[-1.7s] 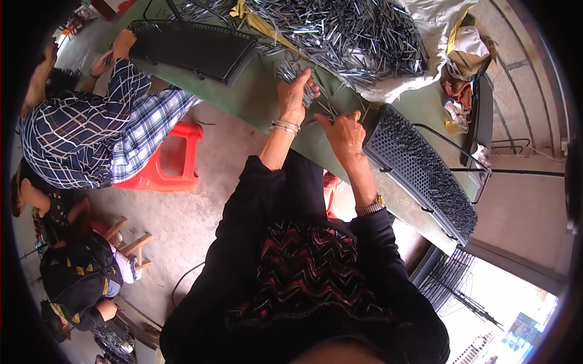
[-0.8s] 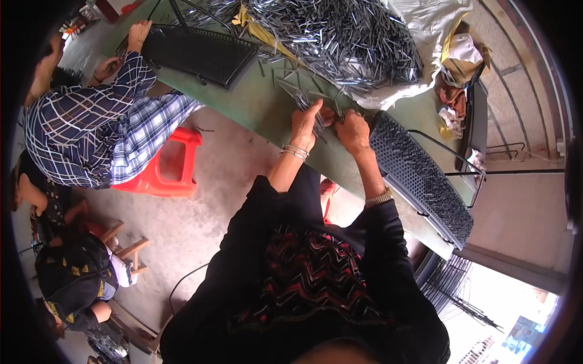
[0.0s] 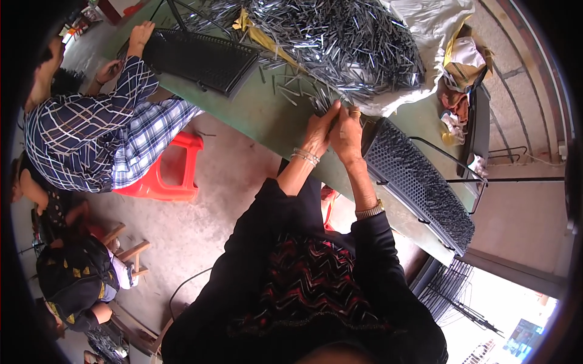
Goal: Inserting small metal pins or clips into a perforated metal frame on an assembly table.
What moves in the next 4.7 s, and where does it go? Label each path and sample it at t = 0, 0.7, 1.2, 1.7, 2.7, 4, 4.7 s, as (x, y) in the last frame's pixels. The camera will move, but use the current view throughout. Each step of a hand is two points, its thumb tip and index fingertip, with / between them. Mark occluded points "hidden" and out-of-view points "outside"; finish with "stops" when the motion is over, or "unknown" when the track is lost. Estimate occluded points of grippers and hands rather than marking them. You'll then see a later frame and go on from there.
bundle of metal pins: (326, 106) (342, 111) (341, 120) (341, 122) (346, 123) (347, 130) (340, 115)
left hand: (336, 103)/(337, 106) (342, 116)/(344, 114) (351, 125)/(345, 118) (353, 128)/(344, 122) (354, 130)/(347, 117) (357, 132)/(351, 119) (353, 116)/(347, 116)
right hand: (336, 115)/(340, 106) (342, 105)/(343, 101) (354, 111)/(353, 99) (371, 115)/(373, 109) (359, 111)/(349, 108) (354, 116)/(355, 115) (363, 107)/(363, 106)

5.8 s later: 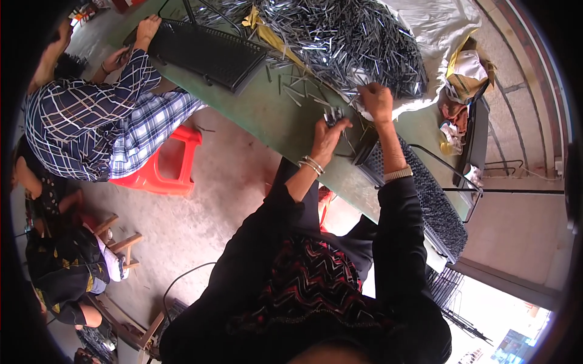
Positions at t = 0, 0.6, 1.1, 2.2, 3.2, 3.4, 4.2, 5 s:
bundle of metal pins: (333, 117) (322, 117) (301, 116) (301, 138) (305, 136) (313, 131) (316, 116) (314, 128)
left hand: (349, 122)/(347, 119) (333, 103)/(332, 105) (310, 99)/(309, 103) (312, 128)/(311, 129) (315, 121)/(316, 123) (319, 118)/(319, 119) (329, 116)/(324, 115) (327, 121)/(326, 121)
right hand: (359, 88)/(361, 92) (351, 114)/(352, 115) (346, 141)/(347, 139) (344, 133)/(344, 130) (334, 130)/(337, 130) (325, 131)/(326, 130) (348, 136)/(345, 130) (348, 141)/(349, 140)

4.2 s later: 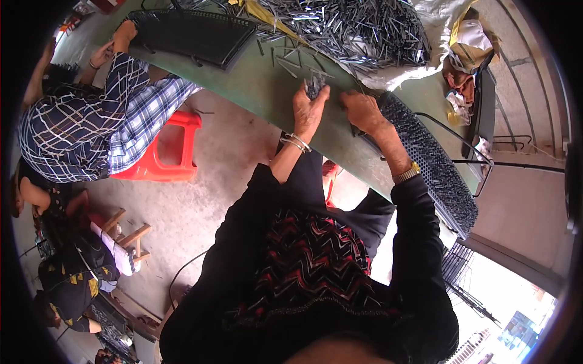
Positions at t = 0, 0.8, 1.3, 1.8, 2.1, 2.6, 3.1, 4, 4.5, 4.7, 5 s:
bundle of metal pins: (314, 87) (313, 100) (314, 112) (350, 143) (349, 146) (355, 153) (360, 155) stops
left hand: (328, 87)/(323, 86) (327, 92)/(325, 92) (324, 103)/(326, 104) (363, 140)/(363, 141) (364, 144)/(363, 145) (370, 153)/(369, 152) (375, 154)/(374, 154) stops
right hand: (350, 106)/(346, 100) (351, 112)/(352, 110) (346, 108)/(352, 101) (396, 117)/(398, 116) (388, 120)/(390, 118) (387, 121)/(389, 117) (381, 144)/(378, 144) (401, 119)/(401, 116) (396, 121)/(397, 117) (392, 119)/(394, 114) (383, 140)/(381, 138)

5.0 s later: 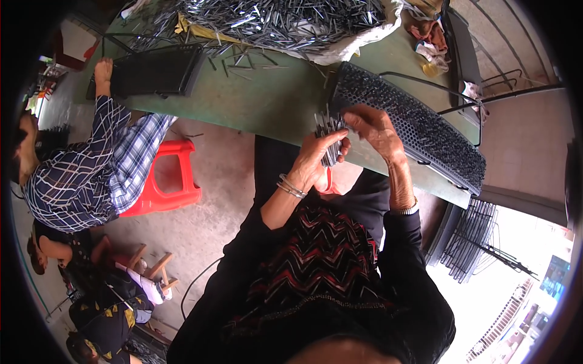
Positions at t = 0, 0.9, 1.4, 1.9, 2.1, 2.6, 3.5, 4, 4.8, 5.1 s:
bundle of metal pins: (331, 138) (331, 137) (332, 138) (333, 141) (336, 143) (337, 142) (339, 145) (342, 148) (349, 155) (348, 145)
left hand: (344, 131)/(346, 133) (344, 129)/(345, 130) (347, 130)/(347, 133) (346, 133)/(347, 131) (348, 135)/(349, 132) (351, 137)/(352, 134) (352, 135)/(352, 141) (357, 141)/(354, 145) (366, 151)/(364, 154) (361, 138)/(362, 140)
right hand: (352, 112)/(352, 111) (370, 88)/(372, 85) (361, 90)/(363, 86) (352, 118)/(354, 115) (354, 128)/(353, 128) (360, 125)/(357, 125) (371, 93)/(371, 91) (363, 92)/(362, 88) (371, 115)/(369, 111) (382, 95)/(381, 93)

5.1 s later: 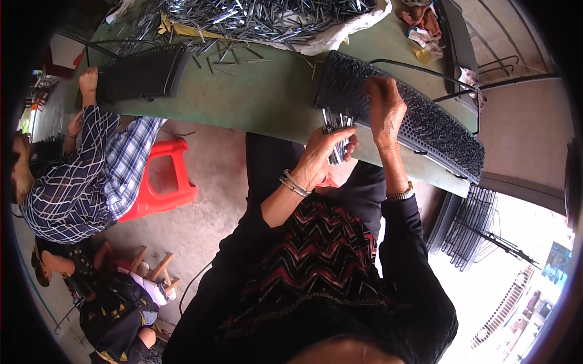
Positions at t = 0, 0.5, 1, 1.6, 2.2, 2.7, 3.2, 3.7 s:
right hand: (373, 84)/(372, 81) (361, 99)/(364, 93) (370, 108)/(369, 107) (378, 92)/(378, 89) (378, 92)/(378, 89) (368, 94)/(371, 86) (385, 105)/(383, 105) (369, 95)/(373, 87)

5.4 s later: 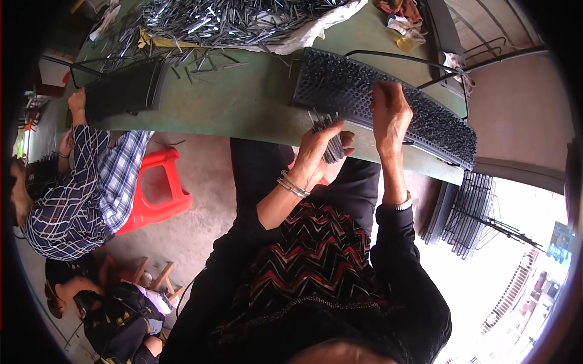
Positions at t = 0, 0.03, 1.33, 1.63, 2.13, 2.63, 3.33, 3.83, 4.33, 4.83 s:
bundle of metal pins: (328, 136) (329, 136) (331, 132) (334, 135) (337, 137) (336, 136) (340, 139) (341, 142) (340, 141) (339, 136)
left hand: (342, 122)/(342, 125) (343, 122)/(343, 125) (347, 121)/(347, 121) (347, 123)/(348, 126) (350, 127)/(352, 129) (351, 125)/(352, 125) (356, 130)/(353, 131) (356, 131)/(354, 133) (355, 132)/(354, 132) (353, 128)/(352, 128)
right hand: (376, 90)/(376, 88) (376, 88)/(376, 86) (376, 100)/(375, 99) (372, 90)/(372, 87) (364, 93)/(368, 90) (384, 103)/(384, 102) (382, 90)/(382, 88) (382, 91)/(381, 87) (374, 94)/(374, 91) (373, 91)/(376, 91)

